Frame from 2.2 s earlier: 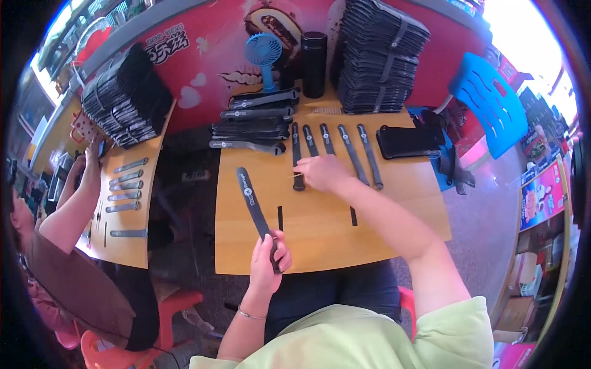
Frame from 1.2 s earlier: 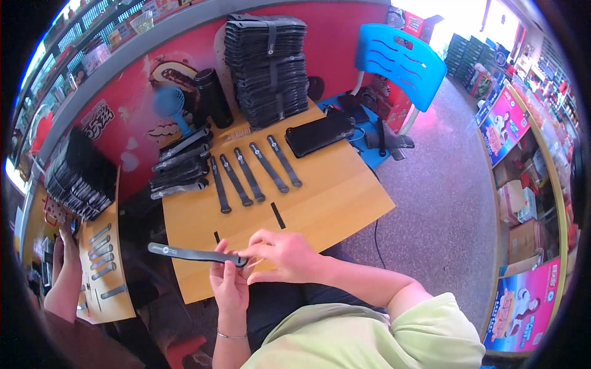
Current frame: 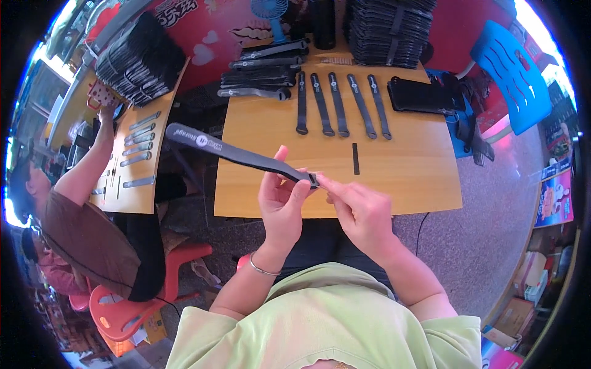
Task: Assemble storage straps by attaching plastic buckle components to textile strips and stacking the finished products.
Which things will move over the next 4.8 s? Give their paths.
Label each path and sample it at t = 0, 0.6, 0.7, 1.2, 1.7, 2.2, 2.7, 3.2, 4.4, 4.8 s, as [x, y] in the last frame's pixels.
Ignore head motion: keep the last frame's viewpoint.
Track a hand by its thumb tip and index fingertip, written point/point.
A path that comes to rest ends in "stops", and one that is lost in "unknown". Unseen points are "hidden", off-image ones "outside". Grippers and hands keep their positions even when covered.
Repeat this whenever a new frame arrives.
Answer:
stack of dark grey logo straps: [245, 157] [264, 140] [261, 139] [270, 128] [286, 118] [285, 119] [264, 145] [287, 132] [230, 184] [228, 175]
wooden toothpick: [323, 188] [323, 186] [323, 183] [320, 181] hidden hidden hidden hidden [294, 195] hidden
left hand: [306, 180]/[284, 147] [316, 177]/[300, 149] [317, 179]/[304, 158] [320, 183]/[307, 169] [321, 178]/[311, 168] [321, 173]/[313, 165] [323, 177]/[322, 187] [337, 177]/[330, 197] [241, 188]/[249, 180] [232, 198]/[242, 202]
right hand: [337, 195]/[326, 174] [331, 188]/[327, 176] [330, 187]/[326, 176] [329, 184]/[323, 177] [331, 179]/[324, 176] [333, 173]/[327, 166] [326, 186]/[327, 182] [341, 179]/[341, 179] [291, 206]/[287, 174] [237, 183]/[234, 175]

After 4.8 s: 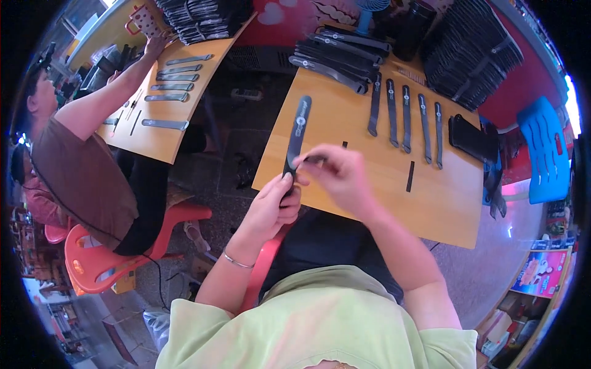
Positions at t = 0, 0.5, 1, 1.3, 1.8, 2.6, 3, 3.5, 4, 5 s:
stack of dark grey logo straps: [294, 148] [243, 186] [198, 171] [199, 165] [212, 167] [251, 139] [250, 142] [243, 182] [240, 167] [265, 128]
dark grey logo strap: [298, 129] [308, 94] [301, 123] [299, 147] [299, 120] [301, 110] stops
left hand: [289, 174]/[301, 182] [225, 219]/[230, 227] [198, 196]/[217, 191] [204, 189]/[222, 178] [218, 185]/[235, 165] [292, 168]/[288, 134] [308, 171]/[295, 138] [318, 175]/[301, 151] [314, 173]/[296, 152] [323, 174]/[316, 162]
right hand: [311, 161]/[309, 151] [343, 47]/[341, 50] [315, 121]/[312, 115] [307, 174]/[297, 162] [307, 126]/[307, 114] [338, 193]/[333, 168] [336, 192]/[334, 168] [336, 184]/[333, 162] [329, 181]/[327, 163] [334, 177]/[329, 170]

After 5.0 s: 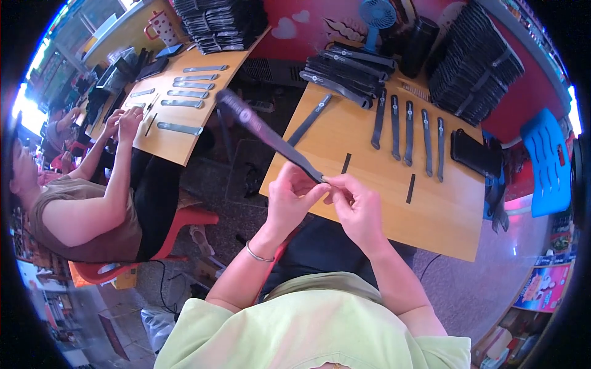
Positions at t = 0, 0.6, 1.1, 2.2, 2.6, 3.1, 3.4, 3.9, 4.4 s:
stack of dark grey logo straps: [272, 138] [335, 199] [260, 166] [228, 202] [231, 186] [245, 178] [270, 157] [272, 154] [264, 171]
dark grey logo strap: hidden [355, 166] [258, 160] [339, 113] [328, 143] [325, 134] stops
wooden toothpick: hidden hidden [320, 203] hidden hidden hidden hidden [334, 205] [331, 201]
left hand: [325, 182]/[318, 172] [326, 221]/[313, 230] [287, 169]/[292, 159] [227, 212]/[249, 215] [235, 195]/[253, 180] [248, 186]/[264, 165] [283, 176]/[303, 162] [316, 185]/[315, 156] [325, 188]/[317, 158]
right hand: [334, 186]/[329, 179] [369, 151]/[367, 142] [323, 209]/[323, 189] [351, 114]/[356, 114] [325, 165]/[321, 157] [328, 149]/[323, 142] [328, 201]/[321, 178] [342, 208]/[342, 180] [341, 207]/[341, 182]

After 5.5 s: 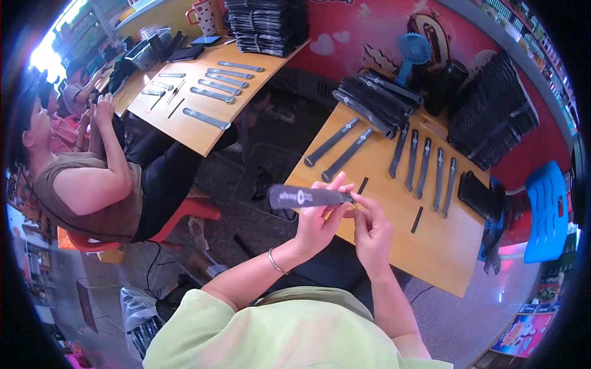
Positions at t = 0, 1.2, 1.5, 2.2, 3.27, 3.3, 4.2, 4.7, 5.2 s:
stack of dark grey logo straps: [312, 196] [340, 141] [301, 170] [305, 201] [302, 189] [303, 186] [331, 140] [320, 149] [349, 153]
wooden toothpick: hidden hidden [357, 197] [359, 198] hidden hidden hidden [358, 184] [363, 194]
left hand: [347, 201]/[345, 174] [358, 194]/[353, 186] [352, 189]/[351, 175] [352, 191]/[346, 178] [351, 192]/[349, 182] [352, 193]/[350, 182] [356, 195]/[348, 197] [347, 203]/[340, 207] [358, 197]/[357, 205]
right hand: [359, 210]/[357, 192] [369, 204]/[364, 195] [367, 205]/[367, 191] [362, 201]/[369, 185] [368, 200]/[367, 189] [367, 200]/[366, 190] [368, 197]/[363, 191] [370, 189]/[368, 181] [366, 205]/[367, 203]

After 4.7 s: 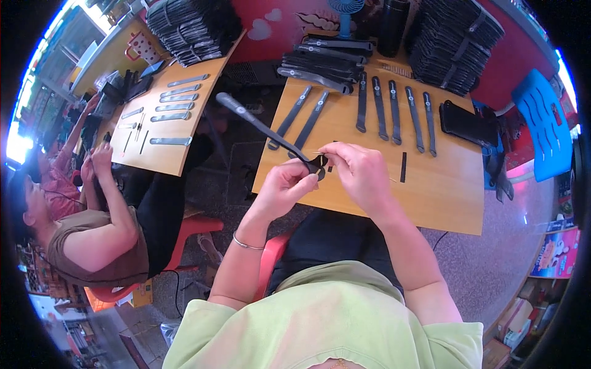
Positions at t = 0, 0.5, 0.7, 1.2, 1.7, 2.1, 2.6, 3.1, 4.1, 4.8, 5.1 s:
stack of dark grey logo straps: [270, 133] [299, 125] [294, 123] [315, 167] [377, 170] [436, 211] [389, 196] [383, 177] [368, 152] [356, 154] [353, 155]
dark grey logo strap: hidden hidden hidden [321, 145] [384, 159] [464, 185] [507, 171] [459, 184] [457, 171] stops
wooden toothpick: [319, 153] [327, 162] [330, 166] [334, 176] hidden hidden hidden hidden [411, 205] [406, 198] [408, 198]
left hand: [316, 176]/[312, 182] [325, 166]/[328, 175] [330, 173]/[328, 184] [328, 186]/[330, 178] [388, 174]/[396, 175] [432, 221]/[430, 232] [384, 204]/[398, 220] [374, 186]/[391, 185] [378, 168]/[384, 153] [395, 180]/[392, 167] [396, 181]/[392, 168]
right hand: [334, 154]/[329, 147] [332, 172]/[333, 170] [340, 168]/[340, 164] [365, 174]/[356, 166] [404, 204]/[412, 175] [481, 175]/[482, 183] [505, 180]/[504, 183] [459, 197]/[461, 186] [413, 210]/[417, 187] [413, 206]/[414, 187] [416, 205]/[416, 187]

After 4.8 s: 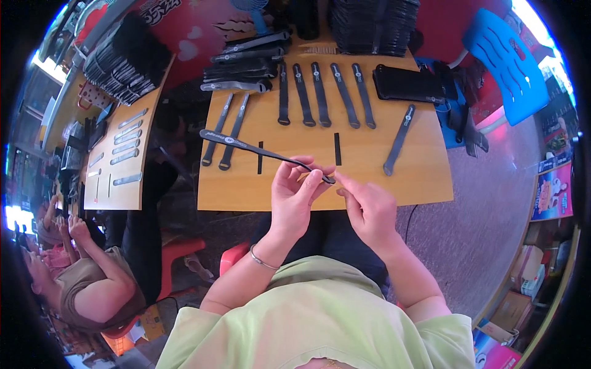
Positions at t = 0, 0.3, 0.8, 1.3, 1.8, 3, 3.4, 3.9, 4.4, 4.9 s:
stack of dark grey logo straps: [268, 154] [265, 156] [269, 181] [272, 177] [281, 181] [287, 203] [297, 214] [291, 213] [279, 193] [288, 152]
left hand: [317, 169]/[313, 156] [319, 170]/[312, 157] [323, 172]/[322, 161] [324, 173]/[322, 159] [327, 175]/[321, 157] [334, 182]/[335, 188] [338, 183]/[342, 192] [341, 184]/[346, 195] [327, 179]/[324, 199] [344, 188]/[337, 186]
right hand: [350, 192]/[342, 171] [353, 189]/[343, 171] [352, 186]/[354, 181] [350, 187]/[352, 182] [351, 185]/[354, 181] [345, 189]/[346, 185] [351, 186]/[352, 168] [358, 186]/[349, 172] [349, 192]/[341, 180] [352, 189]/[347, 182]

